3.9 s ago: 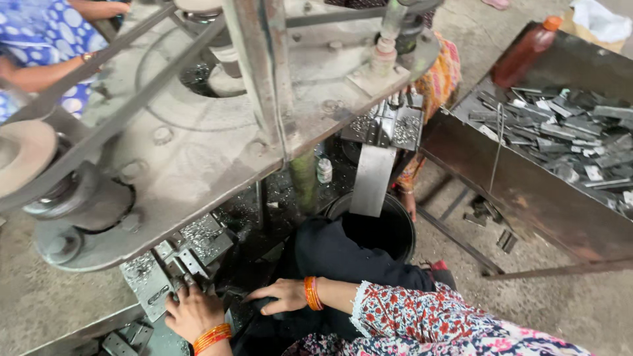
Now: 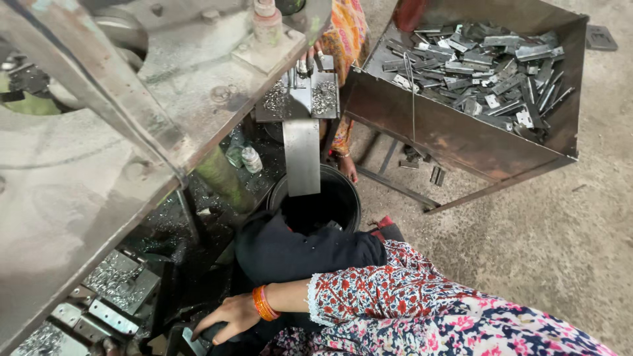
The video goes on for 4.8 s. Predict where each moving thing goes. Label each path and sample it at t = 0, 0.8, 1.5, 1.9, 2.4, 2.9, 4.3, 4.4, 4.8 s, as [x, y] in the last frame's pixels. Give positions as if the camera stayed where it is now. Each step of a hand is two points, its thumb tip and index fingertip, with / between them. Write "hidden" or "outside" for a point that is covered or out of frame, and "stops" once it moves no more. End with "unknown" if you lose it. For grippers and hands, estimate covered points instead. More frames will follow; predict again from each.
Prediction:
steel hinge with holes: hidden [122, 325] [135, 318] [143, 311] [130, 321] [132, 298] [129, 293] [124, 291] [116, 288]
black-wrapped metal lever handle: [205, 338] [208, 346] [217, 343] [226, 338] [223, 340] [230, 322] [255, 311] [246, 309] [254, 314]
right hand: [218, 343]/[193, 338] [224, 348]/[200, 341] [235, 343]/[211, 338] [242, 340]/[219, 337] [238, 340]/[210, 325] [246, 335]/[222, 304] [276, 319]/[257, 290] [269, 319]/[251, 291] [274, 322]/[255, 296]

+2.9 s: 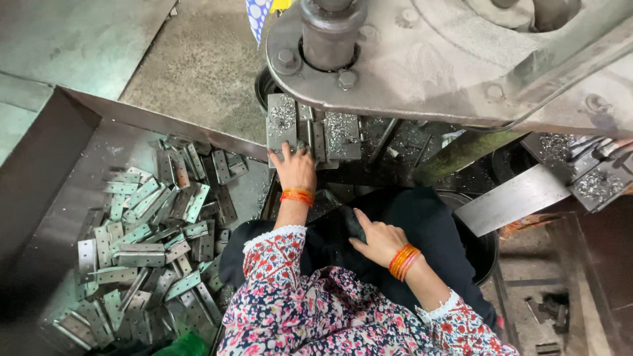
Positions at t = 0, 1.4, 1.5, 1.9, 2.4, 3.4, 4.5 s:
steel hinge with holes: [313, 136] [314, 132] [313, 127] [312, 121] [314, 120] [314, 117] [314, 148]
black-wrapped metal lever handle: [351, 222] [344, 237] [345, 230] [343, 241] [340, 242] [341, 237] [346, 247]
left hand: [307, 163]/[306, 160] [312, 156]/[311, 152] [313, 155]/[311, 151] [313, 151]/[311, 149] [314, 149]/[311, 147] [314, 140]/[311, 135] [313, 179]/[313, 174]
right hand: [353, 242]/[357, 207] [358, 255]/[365, 224] [360, 250]/[367, 220] [357, 255]/[363, 226] [356, 256]/[363, 227] [360, 249]/[364, 218] [355, 243]/[360, 214]

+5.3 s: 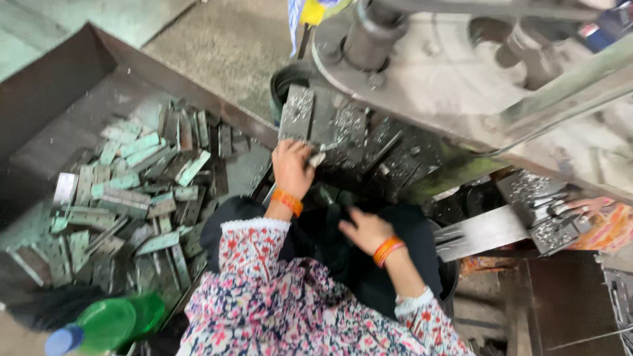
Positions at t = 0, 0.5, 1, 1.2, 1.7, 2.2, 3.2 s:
steel hinge with holes: [315, 156] [341, 137] [321, 132] [321, 128] [320, 128] [319, 123] [322, 111]
black-wrapped metal lever handle: [338, 211] [330, 197] [320, 183] [320, 183] [327, 212] [320, 220] [314, 228]
left hand: [313, 162]/[316, 150] [309, 139]/[300, 127] [315, 152]/[314, 149] [317, 148]/[315, 147] [315, 148]/[314, 146] [317, 148]/[315, 143] [316, 134]/[315, 133]
right hand: [342, 222]/[351, 202] [351, 153]/[354, 143] [337, 184]/[334, 167] [332, 224]/[338, 195] [332, 230]/[341, 197] [327, 239]/[337, 210] [326, 238]/[334, 211]

